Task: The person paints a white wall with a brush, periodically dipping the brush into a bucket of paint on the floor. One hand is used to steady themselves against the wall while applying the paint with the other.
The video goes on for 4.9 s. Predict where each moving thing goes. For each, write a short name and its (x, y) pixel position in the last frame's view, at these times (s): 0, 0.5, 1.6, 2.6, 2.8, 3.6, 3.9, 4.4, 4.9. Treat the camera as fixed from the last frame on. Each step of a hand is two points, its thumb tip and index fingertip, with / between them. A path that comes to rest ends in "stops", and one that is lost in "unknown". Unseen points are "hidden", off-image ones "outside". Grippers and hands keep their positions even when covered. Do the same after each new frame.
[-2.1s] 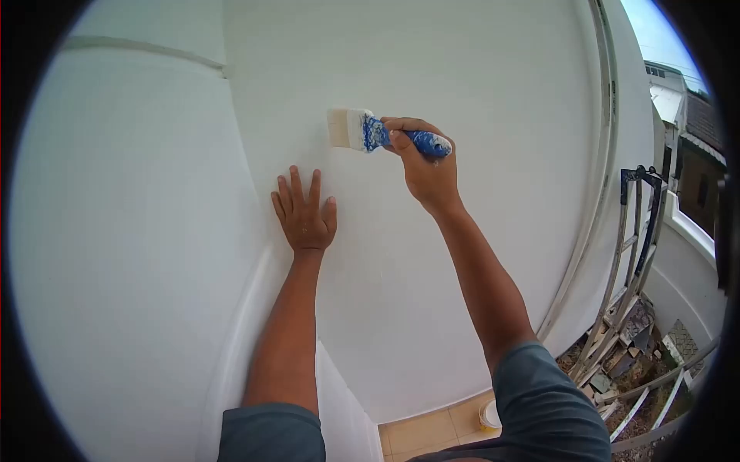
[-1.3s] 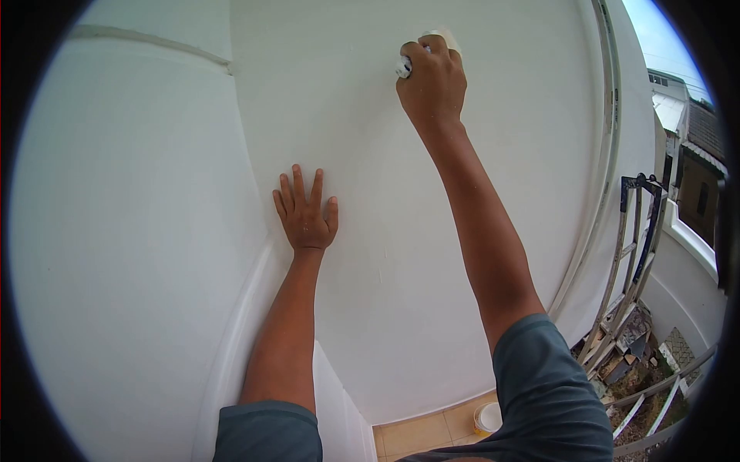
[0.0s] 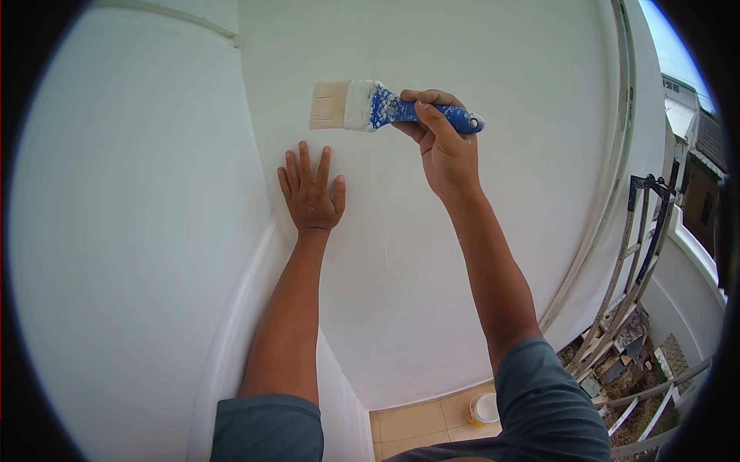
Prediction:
blue-handled paintbrush: (393, 109) (373, 88) (391, 130) (523, 185) (411, 207) (468, 208) (454, 203) (522, 194) (515, 192)
right hand: (425, 100)/(415, 96) (367, 95)/(363, 92) (391, 146)/(384, 145) (516, 189)/(516, 182) (409, 227)/(406, 223) (474, 216)/(472, 210) (445, 217)/(441, 211) (516, 199)/(513, 190) (515, 195)/(511, 189)

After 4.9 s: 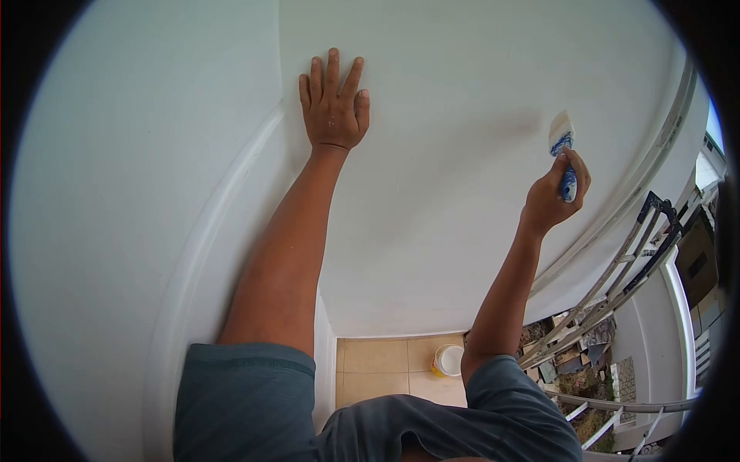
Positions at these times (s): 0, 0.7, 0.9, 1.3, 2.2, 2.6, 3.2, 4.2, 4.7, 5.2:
blue-handled paintbrush: (564, 152) (491, 336) (485, 374) (477, 359) (462, 360) (459, 360) (461, 361) (463, 365) (494, 330) (462, 39)
left hand: (364, 88)/(360, 58) (368, 103)/(356, 71) (365, 105)/(348, 78) (347, 97)/(324, 62) (390, 204)/(384, 184) (389, 203)/(382, 186) (387, 199)/(379, 184) (387, 178)/(377, 165) (354, 109)/(341, 79) (358, 111)/(341, 83)
right hand: (562, 155)/(561, 147) (504, 331)/(500, 330) (499, 370)/(495, 371) (481, 358)/(479, 358) (462, 360)/(462, 360) (459, 359)/(459, 359) (461, 360)/(461, 359) (466, 366)/(466, 365) (502, 326)/(502, 328) (482, 53)/(482, 47)

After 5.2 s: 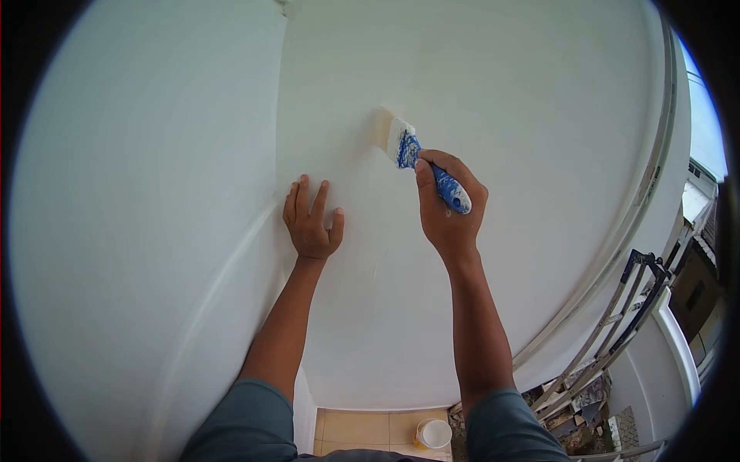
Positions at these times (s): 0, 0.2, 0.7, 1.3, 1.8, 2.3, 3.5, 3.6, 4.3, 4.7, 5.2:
blue-handled paintbrush: (417, 157) (529, 175) (504, 139) (470, 121) (507, 103) (528, 122) (538, 78) (465, 62) (370, 126) (529, 178) (542, 254)
left hand: (337, 210)/(323, 184) (336, 207)/(323, 181) (338, 170)/(328, 145) (333, 172)/(326, 147) (333, 171)/(326, 146) (336, 172)/(328, 144) (345, 176)/(339, 140) stops
right hand: (434, 169)/(435, 163) (509, 172)/(508, 167) (485, 139)/(487, 134) (453, 139)/(450, 123) (484, 113)/(486, 100) (512, 117)/(512, 113) (523, 73)/(519, 64) (456, 79)/(450, 70) (398, 132)/(391, 127) (506, 179)/(504, 169) (526, 249)/(524, 241)

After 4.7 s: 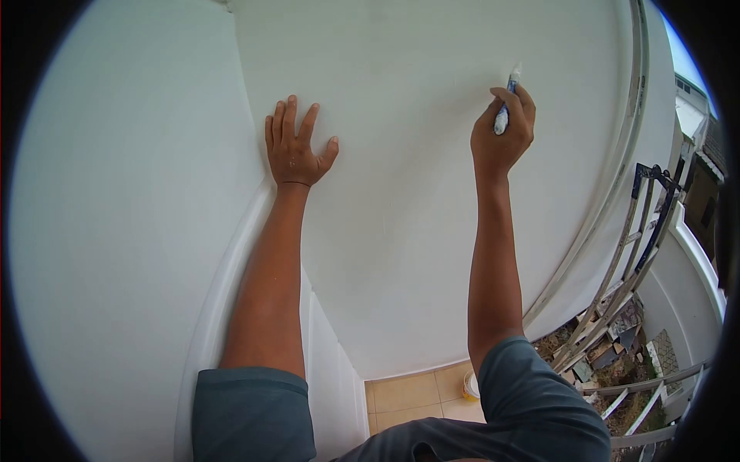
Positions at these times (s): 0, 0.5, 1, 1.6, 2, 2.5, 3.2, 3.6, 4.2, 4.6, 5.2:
blue-handled paintbrush: (510, 95) (544, 170) (521, 165) (546, 167) (403, 178) (392, 188) (409, 192) (422, 186) (426, 171) (525, 162) (526, 168)
right hand: (488, 101)/(482, 92) (526, 168)/(522, 160) (520, 167)/(516, 159) (542, 169)/(539, 162) (425, 184)/(419, 182) (410, 193)/(407, 184) (421, 198)/(417, 194) (413, 202)/(409, 198) (428, 179)/(422, 174) (521, 164)/(517, 156) (519, 169)/(516, 161)

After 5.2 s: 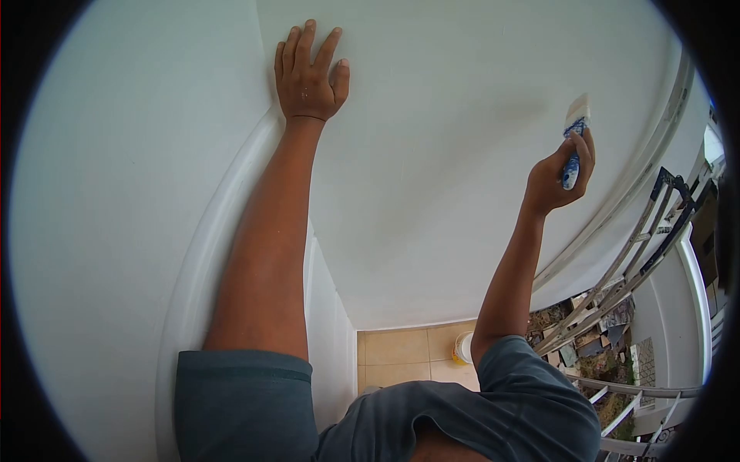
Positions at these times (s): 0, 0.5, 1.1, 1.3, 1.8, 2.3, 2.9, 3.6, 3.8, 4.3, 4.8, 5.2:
blue-handled paintbrush: (575, 139) (579, 146) (580, 165) (465, 136) (517, 138) (573, 162) (537, 161) (483, 163) (551, 162) (497, 167) (462, 177) (515, 163)
left hand: (344, 59)/(341, 29) (358, 65)/(348, 30) (395, 109)/(401, 52) (397, 109)/(400, 52) (399, 110)/(401, 54) (401, 115)/(403, 54) (398, 113)/(401, 54) (411, 130)/(422, 67) stops
right hand: (566, 137)/(565, 128) (568, 140)/(566, 134) (569, 158)/(569, 152) (474, 154)/(474, 148) (507, 149)/(507, 142) (558, 159)/(558, 153) (530, 168)/(529, 161) (490, 175)/(490, 170) (559, 172)/(554, 165) (510, 177)/(505, 173) (472, 187)/(470, 183) (503, 174)/(505, 167)

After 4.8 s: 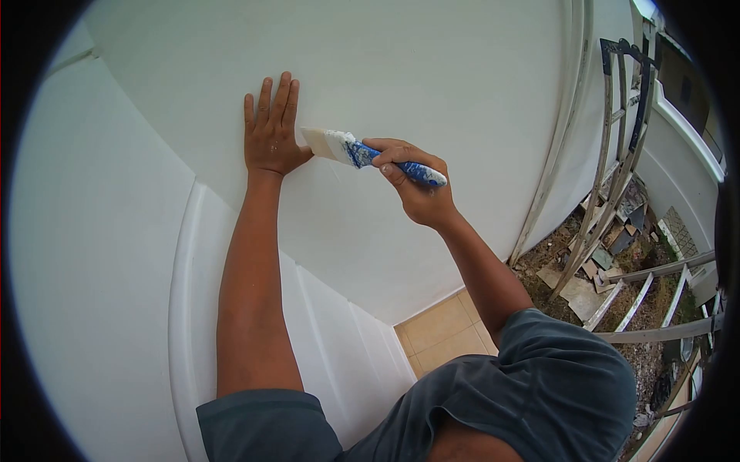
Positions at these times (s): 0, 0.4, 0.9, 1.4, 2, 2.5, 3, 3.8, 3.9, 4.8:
blue-handled paintbrush: (370, 156) (421, 112) (484, 96) (511, 95) (494, 93) (524, 106) (492, 125) (465, 139) (385, 196) (524, 135)
right hand: (384, 159)/(380, 158) (416, 128)/(412, 122) (463, 102)/(458, 96) (492, 95)/(489, 90) (472, 98)/(469, 94) (501, 108)/(496, 100) (494, 130)/(489, 125) (463, 153)/(459, 147) (399, 210)/(394, 208) (506, 137)/(503, 130)

